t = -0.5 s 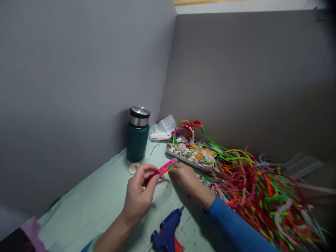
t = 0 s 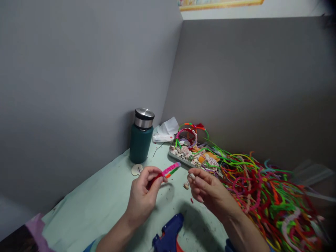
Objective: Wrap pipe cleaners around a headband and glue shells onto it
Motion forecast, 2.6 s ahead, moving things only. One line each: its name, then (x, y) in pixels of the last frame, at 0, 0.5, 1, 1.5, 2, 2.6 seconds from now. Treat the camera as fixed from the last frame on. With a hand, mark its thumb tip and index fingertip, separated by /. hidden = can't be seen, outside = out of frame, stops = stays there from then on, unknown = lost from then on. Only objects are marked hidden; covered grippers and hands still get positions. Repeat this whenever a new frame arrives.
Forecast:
pipe-cleaner-wrapped headband: (169, 171) (171, 175) (169, 178) (170, 174) (171, 179) (169, 179)
small round speckled shell: (192, 176) (180, 174) (173, 175) (168, 170) hidden hidden
left hand: (163, 177)/(161, 174) (165, 180)/(164, 177) (165, 181)/(165, 179) (161, 176)/(160, 173) (164, 179)/(168, 168) (161, 176)/(165, 170)
right hand: (194, 177)/(188, 173) (180, 176)/(178, 170) (173, 177)/(172, 174) (180, 179)/(178, 164) (180, 182)/(176, 185) (176, 184)/(172, 183)

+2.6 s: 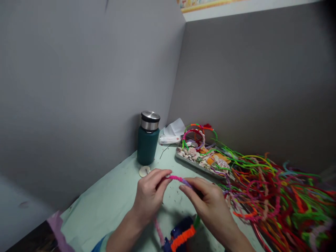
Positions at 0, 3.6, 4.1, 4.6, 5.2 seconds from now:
pipe-cleaner-wrapped headband: (177, 181) (184, 179) (184, 179) (182, 175) (183, 175)
blue hot glue gun: (179, 235) hidden hidden (188, 247) (185, 241)
left hand: (169, 178)/(172, 171) (181, 187)/(182, 192) (181, 188)/(182, 193) (179, 184)/(179, 187) (181, 185)/(180, 189)

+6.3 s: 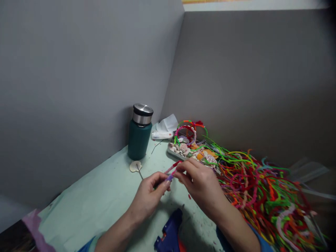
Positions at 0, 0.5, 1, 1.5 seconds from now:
small round speckled shell: (177, 163) (174, 161) (176, 170) (170, 175)
small spiky beige shell: (175, 172) (168, 165) (168, 171) hidden
left hand: (170, 180)/(171, 186) (167, 174)/(168, 174) (161, 170)/(167, 182) (162, 173)/(160, 187)
right hand: (177, 170)/(177, 174) (187, 174)/(182, 169) (190, 178)/(184, 178) (185, 181)/(179, 181)

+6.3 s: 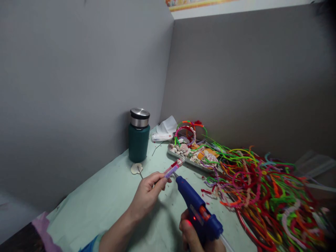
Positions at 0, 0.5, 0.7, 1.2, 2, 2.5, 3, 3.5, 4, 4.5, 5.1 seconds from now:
pipe-cleaner-wrapped headband: (173, 169) (170, 167) (172, 167) (172, 168) (172, 169) (171, 169) (168, 172) (171, 167) (175, 176) (174, 177) (172, 165)
small round speckled shell: (180, 162) (179, 158) (181, 158) (181, 160) (180, 160) (179, 160) (177, 160) (176, 160) (185, 172) (182, 175) (181, 162)
small spiky beige shell: (178, 163) (176, 160) (177, 161) (177, 162) (177, 162) hidden hidden hidden (174, 172) (171, 174) (172, 159)
tiny pale shell: (203, 178) (203, 178) (203, 178) (198, 178) (188, 179) (177, 171) (169, 170) (166, 167) (162, 174) (161, 169) (160, 163)
left hand: (168, 177)/(171, 183) (166, 176)/(168, 179) (166, 178)/(168, 179) (168, 177)/(170, 181) (167, 178)/(171, 181) (167, 176)/(171, 181) (167, 177)/(171, 181) (162, 173)/(167, 176) (158, 171)/(163, 184) (160, 174)/(160, 186) (153, 166)/(162, 168)

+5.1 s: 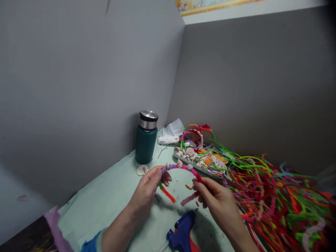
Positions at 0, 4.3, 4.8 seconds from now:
small round speckled shell: (190, 167) (180, 166) (179, 165)
left hand: (161, 169)/(169, 172) (171, 180)/(173, 187) (171, 181)/(173, 188)

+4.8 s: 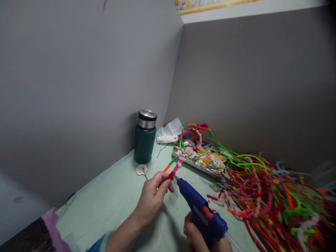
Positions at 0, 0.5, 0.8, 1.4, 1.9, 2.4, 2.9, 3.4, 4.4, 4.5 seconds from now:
small round speckled shell: (179, 165) (176, 162) (177, 163) (177, 164) (177, 165) (177, 165) (173, 158) (172, 163) (171, 168) (170, 166)
small spiky beige shell: (181, 160) (177, 157) (179, 160) (179, 160) (178, 160) (179, 161) (180, 156) (181, 164) (181, 170) (179, 167)
slender brown shell: hidden (189, 186) (190, 186) (186, 177) (170, 171) (170, 171) (165, 165) (161, 166) hidden hidden
left hand: (171, 180)/(173, 187) (168, 178)/(171, 183) (170, 178)/(172, 182) (173, 178)/(173, 182) (172, 177)/(174, 181) (173, 179)/(174, 182) (163, 171)/(168, 173) (164, 171)/(160, 161) (163, 175)/(165, 169) (161, 171)/(161, 163)

